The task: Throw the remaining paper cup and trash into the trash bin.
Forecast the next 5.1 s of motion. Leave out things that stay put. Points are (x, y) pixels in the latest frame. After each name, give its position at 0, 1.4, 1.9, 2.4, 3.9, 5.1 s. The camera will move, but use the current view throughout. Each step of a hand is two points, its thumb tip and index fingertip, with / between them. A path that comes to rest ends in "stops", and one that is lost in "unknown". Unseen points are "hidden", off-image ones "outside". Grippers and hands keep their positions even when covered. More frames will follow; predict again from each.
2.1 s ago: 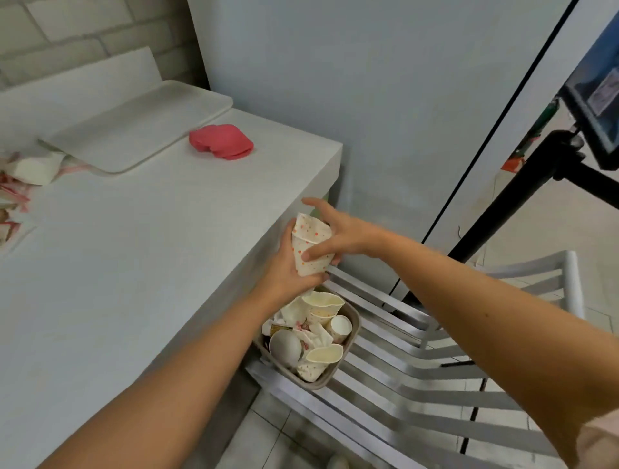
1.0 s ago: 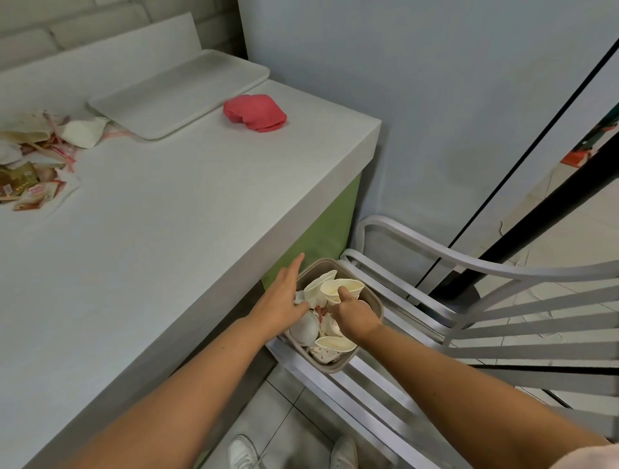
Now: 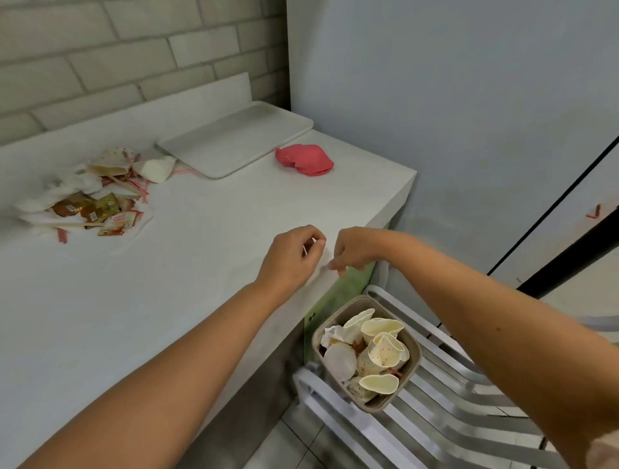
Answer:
gold coffee sachet: (73, 205) (73, 205) (73, 205) (10, 213) outside outside
large white napkin: (56, 193) (56, 193) (56, 193) (56, 193) (56, 193) (4, 196)
left hand: (321, 238)/(325, 242) (48, 220)/(54, 217) (22, 208)/(26, 202) outside outside outside
right hand: (326, 265)/(343, 276) (103, 203)/(118, 190) (78, 191)/(75, 185) (47, 152)/(46, 150) outside (11, 194)/(12, 186)

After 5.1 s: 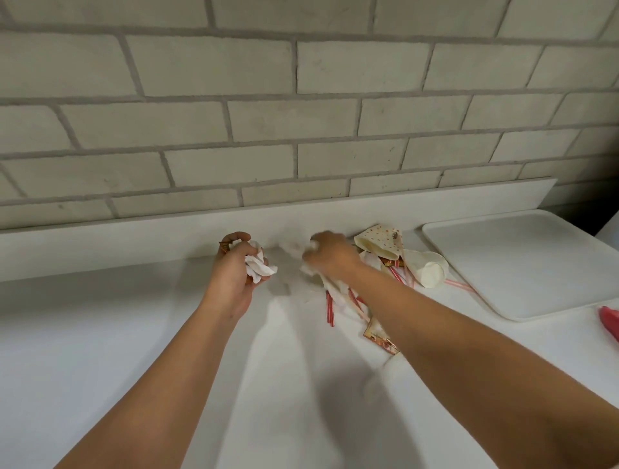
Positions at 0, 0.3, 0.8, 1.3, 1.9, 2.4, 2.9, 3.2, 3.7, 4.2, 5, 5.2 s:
small crumpled napkin: (257, 266) (268, 262) (328, 255) (449, 371) outside outside outside outside outside outside outside outside
large white napkin: (308, 259) (346, 211) (462, 227) (580, 320) outside hidden outside stops
wooden stirrer: hidden hidden hidden (445, 396) outside outside outside outside outside hidden hidden hidden
left hand: (254, 254)/(250, 238) (265, 254)/(265, 247) (327, 241)/(332, 229) (505, 356)/(500, 367) outside outside outside outside outside outside outside outside
right hand: (310, 257)/(309, 244) (345, 188)/(346, 185) (428, 191)/(445, 182) (531, 260)/(547, 251) outside outside outside outside outside outside outside outside

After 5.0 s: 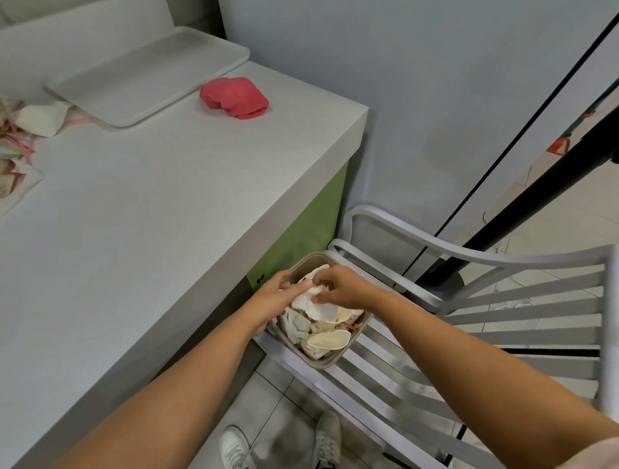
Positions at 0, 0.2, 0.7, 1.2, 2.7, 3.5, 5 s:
small crumpled napkin: (311, 302) (328, 329) hidden hidden hidden hidden hidden
left hand: (311, 278)/(296, 269) (302, 277)/(288, 271) (288, 278)/(285, 276) (282, 277)/(278, 271) outside outside outside
right hand: (312, 298)/(312, 298) (328, 319)/(326, 316) (303, 303)/(301, 282) (296, 291)/(306, 273) (28, 221)/(50, 200) (18, 164)/(22, 167) outside

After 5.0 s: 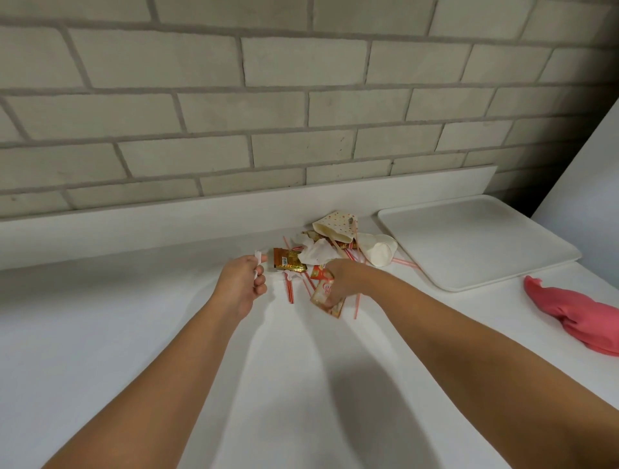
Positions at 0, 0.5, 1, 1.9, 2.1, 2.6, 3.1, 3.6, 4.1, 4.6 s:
Coffee-mate creamer sachet: (321, 273) (320, 277) (309, 261) (249, 271) (251, 272) (247, 269) (246, 272) (255, 271) (331, 287) outside
Coffee-mate creamer sachet: (327, 297) (335, 288) (330, 279) (315, 270) (312, 268) (323, 274) (333, 278) (347, 282) (471, 325) outside
gold coffee sachet: (288, 259) (288, 259) (288, 259) (234, 254) (234, 254) (231, 252) (229, 253) (239, 250) (322, 258) (548, 425)
bunch of red stirrers: (289, 288) (289, 288) (289, 288) (289, 288) (289, 288) (289, 288) (296, 267) (314, 261) (411, 277) outside
left hand: (254, 263)/(267, 259) (254, 262)/(267, 263) (258, 255)/(267, 263) (238, 256)/(244, 256) (240, 257)/(245, 256) (235, 254)/(241, 254) (233, 256)/(239, 257) (243, 256)/(249, 257) (326, 270)/(335, 272) outside
right hand: (327, 303)/(330, 287) (326, 293)/(339, 278) (315, 273)/(319, 259) (297, 257)/(294, 246) (314, 256)/(308, 254) (309, 243)/(297, 250) (308, 285)/(305, 281) (313, 256)/(318, 259) (400, 276)/(406, 286) outside

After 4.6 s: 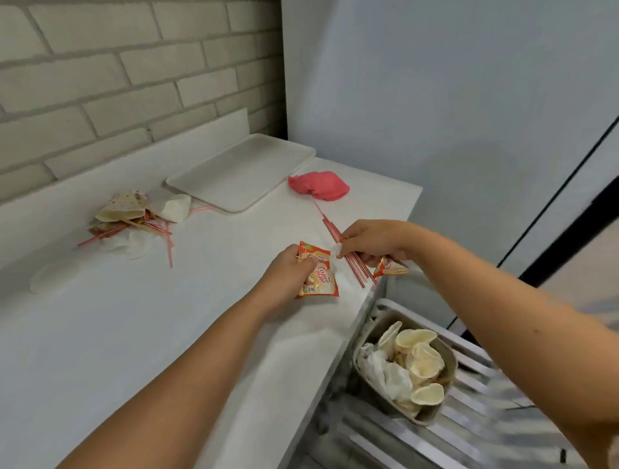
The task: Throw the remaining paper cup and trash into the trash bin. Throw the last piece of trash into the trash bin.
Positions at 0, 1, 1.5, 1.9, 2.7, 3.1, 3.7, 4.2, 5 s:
Coffee-mate creamer sachet: (390, 267) (473, 387) (472, 384) (474, 386) (430, 339) (435, 377) (433, 392) (433, 392) hidden
bunch of red stirrers: (346, 250) (450, 339) (449, 356) hidden hidden hidden hidden hidden hidden
left hand: (313, 256)/(315, 255) (407, 336)/(398, 336) (405, 339)/(391, 333) (399, 343)/(389, 337) (430, 345)/(433, 339) (419, 366)/(417, 355) (413, 336)/(414, 331) (364, 258)/(362, 250) (127, 281)/(132, 283)
right hand: (335, 253)/(341, 257) (438, 353)/(429, 347) (439, 371)/(429, 366) (441, 378)/(424, 362) (419, 313)/(419, 313) (438, 376)/(429, 371) (435, 376)/(418, 359) (364, 290)/(362, 291) (214, 296)/(212, 288)

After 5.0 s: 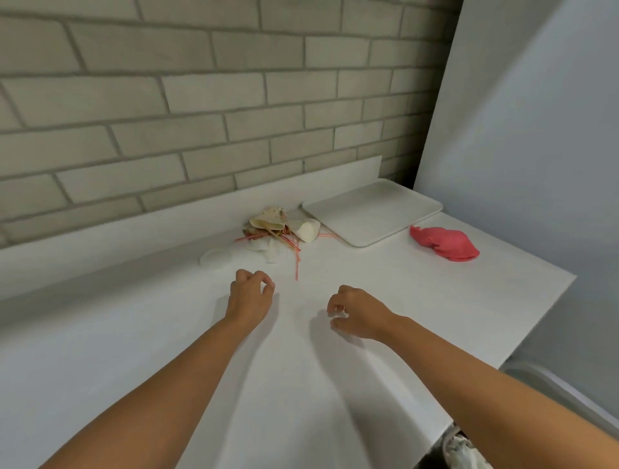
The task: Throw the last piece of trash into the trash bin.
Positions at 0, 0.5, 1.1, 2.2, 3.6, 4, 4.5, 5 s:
napkin with pink stirrers: (272, 250) (272, 250) (273, 247) (270, 248) (197, 269) (204, 267) (203, 271) (234, 255)
translucent plastic lid: (216, 258) (216, 258) (216, 258) (216, 258) (241, 222) (271, 212) (266, 205) (288, 183)
flattened speckled paper cup: (269, 219) (269, 219) (269, 219) (269, 219) (269, 219) (269, 219) (264, 224) (279, 207)
left hand: (269, 280)/(270, 283) (255, 253)/(261, 257) (252, 247)/(257, 249) (258, 221)/(282, 235) (183, 247)/(193, 247) (190, 243)/(200, 244) (189, 246)/(199, 248) (222, 225)/(231, 232)
right hand: (331, 318)/(328, 310) (308, 257)/(310, 257) (296, 249)/(291, 239) (277, 247)/(274, 249) (238, 218)/(243, 217) (288, 214)/(283, 208) (276, 211)/(279, 210) (292, 195)/(297, 190)

